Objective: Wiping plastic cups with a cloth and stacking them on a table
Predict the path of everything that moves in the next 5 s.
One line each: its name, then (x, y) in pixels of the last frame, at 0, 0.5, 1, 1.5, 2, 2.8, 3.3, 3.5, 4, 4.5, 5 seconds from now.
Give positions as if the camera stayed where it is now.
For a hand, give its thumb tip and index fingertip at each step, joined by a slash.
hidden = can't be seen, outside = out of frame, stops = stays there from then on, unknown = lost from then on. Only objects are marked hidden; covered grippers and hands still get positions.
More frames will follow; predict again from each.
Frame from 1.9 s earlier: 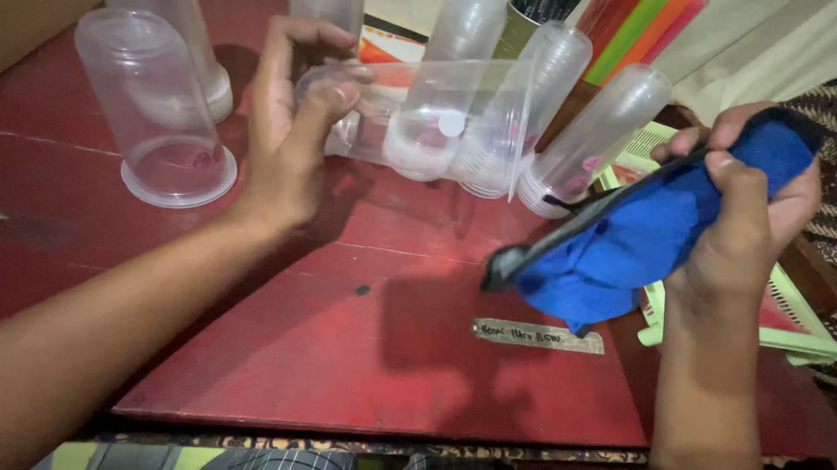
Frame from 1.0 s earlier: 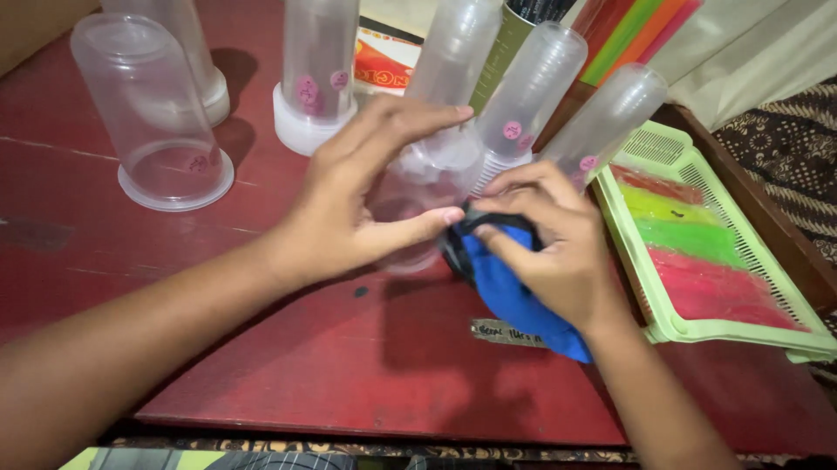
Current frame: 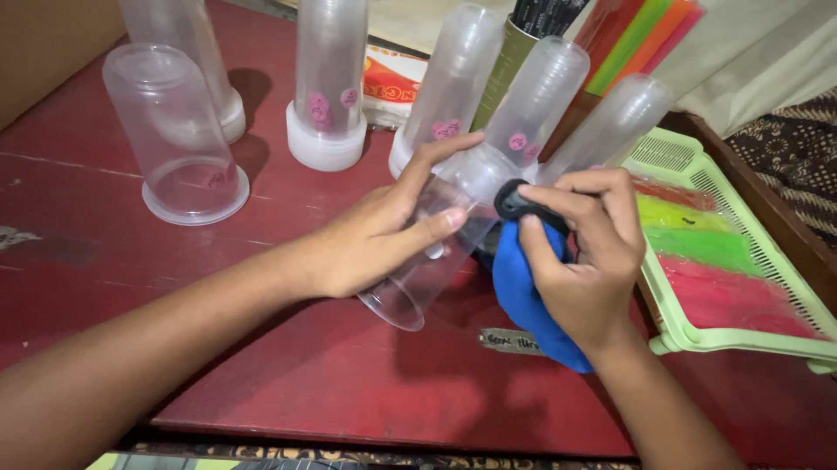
clear plastic cup with pink sticker: (438, 239) (427, 214) (436, 230) (440, 227) (443, 217) (454, 227) (458, 216) (458, 219) (462, 240) (451, 209) (450, 202)
blue and grey cloth: (527, 287) (547, 289) (521, 287) (498, 296) (508, 294) (510, 289) (519, 265) (482, 302) (535, 273) (492, 298) (511, 275)
left hand: (462, 215)/(479, 139) (421, 165)/(440, 120) (435, 185)/(463, 129) (427, 205)/(447, 123) (430, 192)/(446, 145) (446, 215)/(456, 159) (420, 187)/(436, 171) (435, 193)/(454, 219) (439, 213)/(466, 220) (422, 190)/(435, 215) (415, 182)/(425, 212)
right hand: (533, 204)/(528, 187) (438, 294)/(403, 284) (519, 202)/(505, 175) (484, 243)/(468, 206) (450, 276)/(417, 258) (500, 220)/(481, 180) (448, 296)/(412, 282) (458, 274)/(425, 261) (557, 189)/(533, 139) (471, 252)/(435, 220) (461, 274)/(415, 264)

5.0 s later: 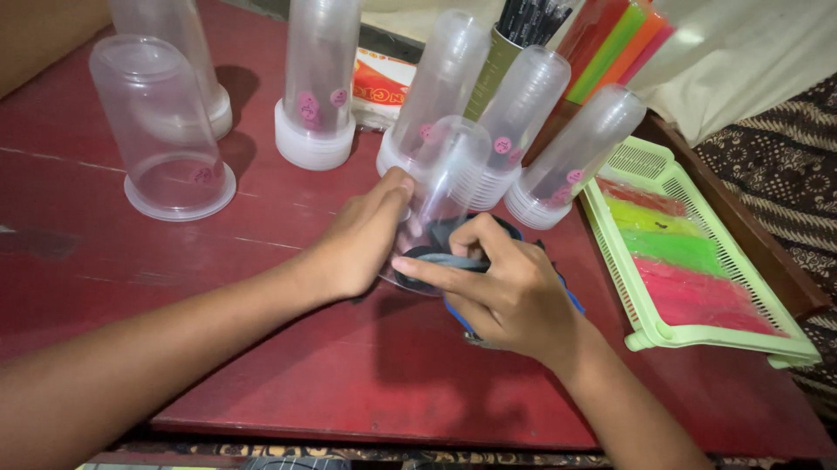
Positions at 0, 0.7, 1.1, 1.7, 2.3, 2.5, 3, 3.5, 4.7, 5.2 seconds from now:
clear plastic cup with pink sticker: (438, 204) (454, 236) (440, 205) (454, 226) (465, 236) (465, 236) (461, 227) (454, 217) (469, 234) (469, 231)
blue and grey cloth: (497, 274) (526, 271) (486, 300) (501, 287) (533, 279) (536, 277) (527, 278) (512, 270) (539, 272) (538, 274)
left hand: (404, 183)/(413, 213) (440, 222)/(435, 223) (422, 188)/(417, 207) (443, 218)/(446, 198) (454, 261)/(457, 210) (456, 256)/(457, 198) (438, 236)/(463, 171) (450, 241)/(459, 161) (444, 245)/(475, 182) (439, 249)/(474, 174)
right hand: (449, 273)/(405, 262) (557, 198)/(542, 147) (462, 251)/(439, 237) (496, 218)/(482, 199) (568, 197)/(528, 167) (567, 189)/(527, 168) (563, 183)/(558, 221) (541, 193)/(546, 165) (571, 196)/(537, 159) (562, 188)/(522, 175)

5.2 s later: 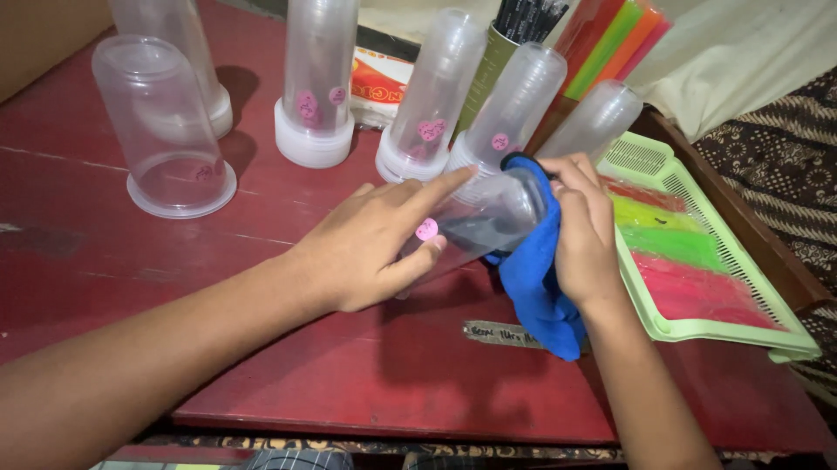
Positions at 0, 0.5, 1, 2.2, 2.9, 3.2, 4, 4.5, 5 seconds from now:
clear plastic cup with pink sticker: (467, 225) (462, 218) (449, 196) (446, 188) (447, 188) (447, 188) (455, 198) (453, 194) (457, 206)
blue and grey cloth: (536, 268) (526, 270) (490, 274) (493, 279) (491, 279) (484, 282) (512, 266) (478, 288) (519, 258)
left hand: (437, 243)/(471, 169) (430, 228)/(446, 183) (432, 223)/(428, 166) (412, 209)/(424, 156) (414, 206)/(420, 158) (416, 204)/(422, 156) (427, 217)/(439, 165) (413, 192)/(435, 156) (419, 209)/(443, 168)
right hand: (559, 182)/(519, 170) (561, 177)/(539, 210) (475, 218)/(488, 219) (458, 233)/(446, 221) (472, 221)/(460, 203) (447, 236)/(458, 210) (506, 190)/(511, 165) (437, 257)/(426, 246) (538, 172)/(533, 149)

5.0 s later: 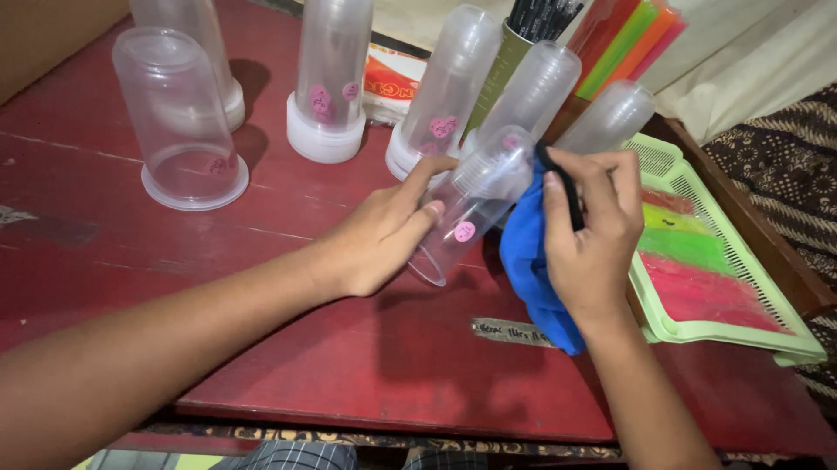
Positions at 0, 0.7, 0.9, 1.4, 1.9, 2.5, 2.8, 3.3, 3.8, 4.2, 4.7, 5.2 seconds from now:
clear plastic cup with pink sticker: (471, 205) (472, 193) (476, 200) (475, 213) (474, 202) (472, 184) (477, 193) (441, 134) (446, 173) (437, 164) (439, 171) (424, 146)
blue and grey cloth: (532, 258) (485, 287) (497, 279) (541, 263) (543, 263) (492, 288) (491, 285) (545, 251) (508, 277) (512, 267) (503, 258) (505, 278)
left hand: (433, 207)/(457, 167) (422, 211)/(447, 157) (431, 221)/(460, 159) (433, 242)/(483, 177) (425, 222)/(459, 154) (434, 211)/(437, 143) (450, 225)/(447, 151) (442, 194)/(433, 137) (462, 235)/(457, 164) (447, 198)/(434, 141) (454, 202)/(434, 138) (434, 175)/(418, 126)
right hand: (553, 173)/(549, 149) (455, 250)/(434, 237) (476, 224)/(461, 204) (564, 180)/(546, 154) (562, 180)/(534, 184) (454, 254)/(464, 229) (459, 245)/(456, 223) (590, 166)/(606, 163) (486, 225)/(494, 193) (517, 204)/(521, 174) (509, 224)/(529, 191) (497, 260)/(489, 235)

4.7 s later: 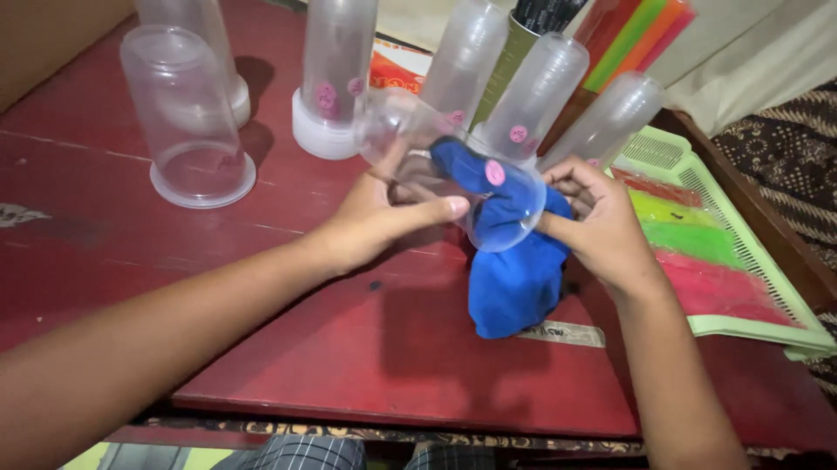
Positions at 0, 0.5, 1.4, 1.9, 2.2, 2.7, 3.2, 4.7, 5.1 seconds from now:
clear plastic cup with pink sticker: (449, 167) (437, 144) (580, 174) (766, 116) (789, 118) (674, 84) (643, 129) (657, 146) (657, 146)
blue and grey cloth: (513, 255) (514, 274) (516, 277) (519, 283) (489, 313) (484, 308) (489, 314) (475, 334) (475, 334)
left hand: (464, 199)/(443, 134) (445, 171)/(428, 122) (481, 241)/(461, 129) (463, 323)/(432, 289) (480, 319)/(431, 290) (462, 328)/(436, 290) (464, 326)/(437, 293) (260, 75)/(212, 36) (229, 26)/(184, 5)
right hand: (518, 220)/(539, 187) (507, 256)/(498, 231) (530, 215)/(583, 133) (733, 126)/outside (755, 137)/outside (628, 97)/(746, 24) (650, 123)/(692, 79) (488, 198)/(490, 180) (481, 200)/(486, 189)

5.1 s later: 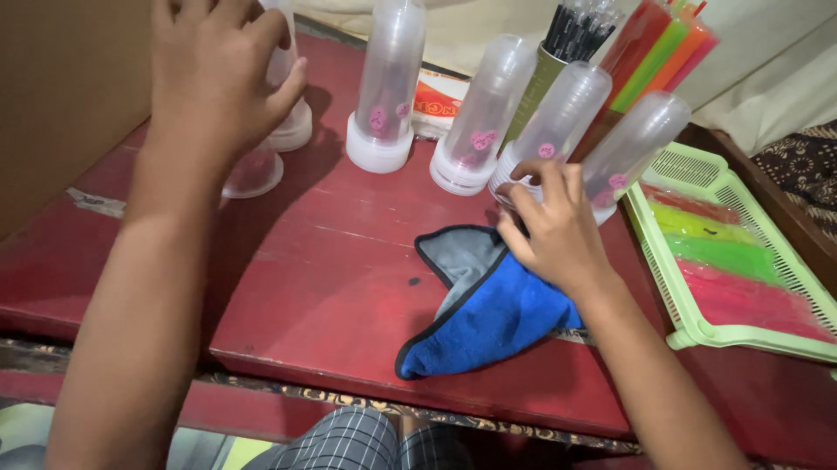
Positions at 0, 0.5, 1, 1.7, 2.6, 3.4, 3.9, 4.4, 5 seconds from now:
stack of clear plastic cups: (388, 86) (388, 86) (394, 87) (530, 174) (395, 81) (365, 94) (361, 91) (359, 102) (359, 102)
clear plastic cup with pink sticker: hidden hidden hidden (557, 166) (624, 163) (539, 202) (530, 200) (531, 186) (439, 150)
left hand: (299, 62)/(268, 47) (415, 171)/(340, 61) (401, 161)/(365, 96) (471, 234)/(480, 141) (394, 110)/(376, 88) (381, 139)/(328, 55) (397, 132)/(333, 47) (494, 243)/(494, 143) (426, 152)/(426, 122)
right hand: (504, 205)/(509, 195) (494, 216)/(499, 205) (493, 220)/(493, 202) (611, 212)/(595, 130) (645, 174)/(701, 129) (567, 191)/(597, 149) (552, 191)/(588, 147) (559, 196)/(596, 142) (449, 358)/(441, 332)

